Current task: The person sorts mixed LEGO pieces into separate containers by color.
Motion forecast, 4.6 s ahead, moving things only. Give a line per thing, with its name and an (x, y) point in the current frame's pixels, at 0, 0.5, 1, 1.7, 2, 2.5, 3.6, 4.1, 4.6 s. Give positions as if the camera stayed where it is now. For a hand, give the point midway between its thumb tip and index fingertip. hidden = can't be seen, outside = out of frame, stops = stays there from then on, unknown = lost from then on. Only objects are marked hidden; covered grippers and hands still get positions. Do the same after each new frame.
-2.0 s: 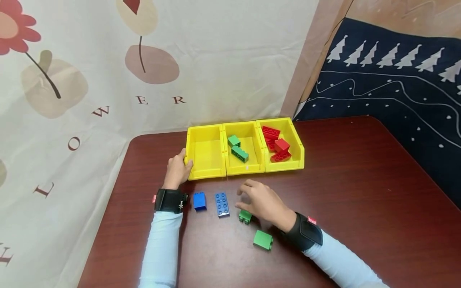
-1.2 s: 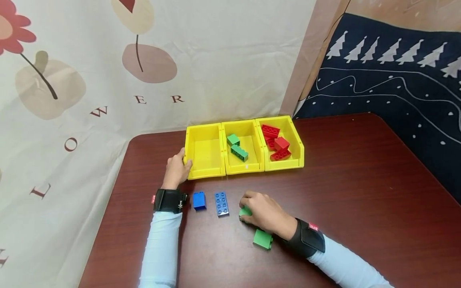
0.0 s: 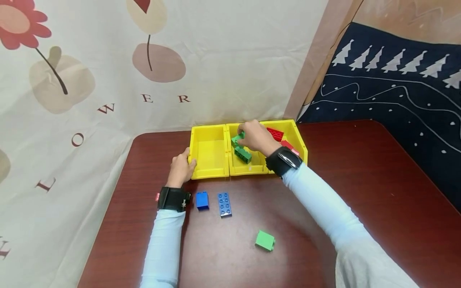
green square LEGO brick: (265, 241) (265, 241) (265, 241) (265, 241) (265, 241) (264, 244) (254, 148) (244, 143) (243, 148)
right hand: (239, 139) (239, 139) (237, 140) (239, 151) (249, 185) (261, 253) (248, 150) (243, 146) (242, 150)

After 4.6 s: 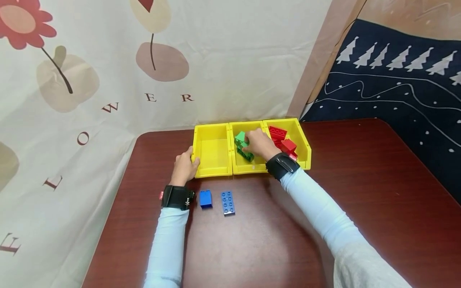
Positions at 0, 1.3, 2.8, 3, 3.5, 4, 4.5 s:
long blue LEGO brick: (228, 203) (227, 204) (205, 151) (205, 156) (208, 161) stops
right hand: (246, 148) (226, 211) (204, 153) (207, 156) (210, 158) (203, 168) (202, 205)

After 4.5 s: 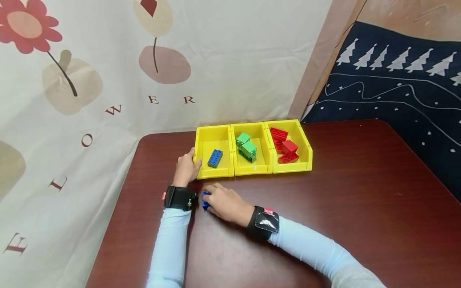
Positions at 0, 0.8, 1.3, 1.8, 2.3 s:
blue square LEGO brick: (206, 200) (206, 203) (209, 153) stops
right hand: (205, 206) (206, 203) (207, 155) (212, 153) (213, 154)

